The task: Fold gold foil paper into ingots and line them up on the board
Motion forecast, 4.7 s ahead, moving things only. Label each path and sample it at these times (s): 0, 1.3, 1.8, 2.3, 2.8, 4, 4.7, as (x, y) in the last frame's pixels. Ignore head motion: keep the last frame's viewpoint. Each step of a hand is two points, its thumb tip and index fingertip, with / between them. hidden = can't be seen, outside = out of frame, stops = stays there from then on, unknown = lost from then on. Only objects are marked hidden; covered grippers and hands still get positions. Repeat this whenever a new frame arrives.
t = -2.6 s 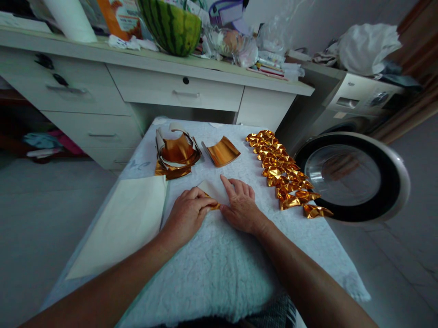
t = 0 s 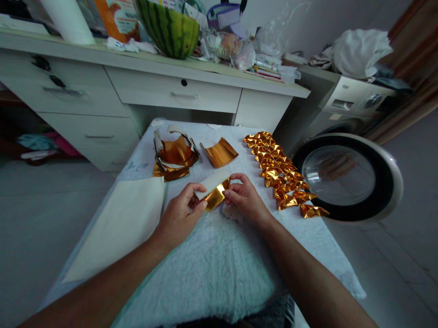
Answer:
gold foil paper sheet: (216, 196) (218, 203) (217, 205) (217, 205) (215, 203) (213, 205) (211, 206)
left hand: (204, 202)/(205, 192) (207, 214)/(214, 215) (209, 217)/(212, 220) (209, 213)/(209, 218) stops
right hand: (223, 191)/(231, 181) (226, 195)/(221, 193) (224, 199)/(221, 201) (228, 210)/(217, 207) (218, 211)/(217, 213) (216, 208)/(219, 210) (215, 206)/(216, 209)

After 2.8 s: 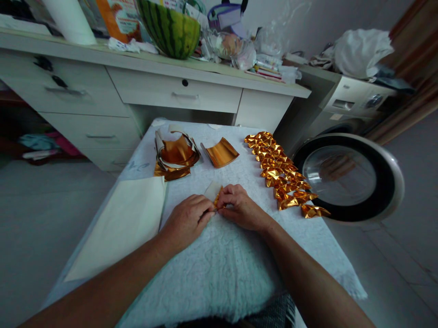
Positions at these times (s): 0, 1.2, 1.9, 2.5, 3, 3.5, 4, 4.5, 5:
left hand: (212, 212)/(212, 217) (209, 211)/(210, 216) (209, 211)/(209, 216) (209, 210)/(209, 216) (207, 210)/(207, 215) (207, 214)/(208, 217) (206, 212)/(206, 217) (204, 214)/(205, 217) (208, 207)/(206, 203)

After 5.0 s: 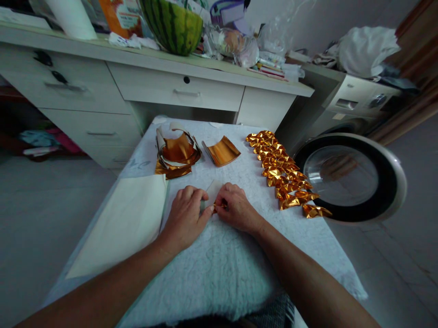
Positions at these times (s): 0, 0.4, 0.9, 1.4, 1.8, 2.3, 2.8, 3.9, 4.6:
left hand: (209, 205)/(208, 202) (207, 209)/(211, 201) (208, 209)/(214, 205) (208, 210)/(214, 206) (207, 210)/(214, 207) (209, 210)/(215, 207) (209, 209)/(213, 207) (214, 217)/(217, 217) (209, 221)/(212, 219)
right hand: (217, 206)/(217, 207) (218, 207)/(216, 205) (217, 209)/(217, 205) (218, 207)/(219, 208) (219, 205)/(219, 209) (219, 205)/(219, 209) (216, 208)/(218, 208) (223, 205)/(216, 205) (222, 207)/(208, 195)

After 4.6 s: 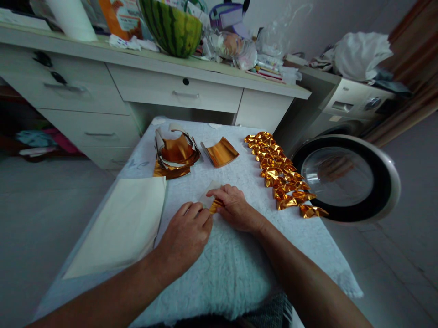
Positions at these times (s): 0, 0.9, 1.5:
right hand: (220, 208)/(206, 195) (215, 210)/(213, 193) (222, 206)/(208, 184)

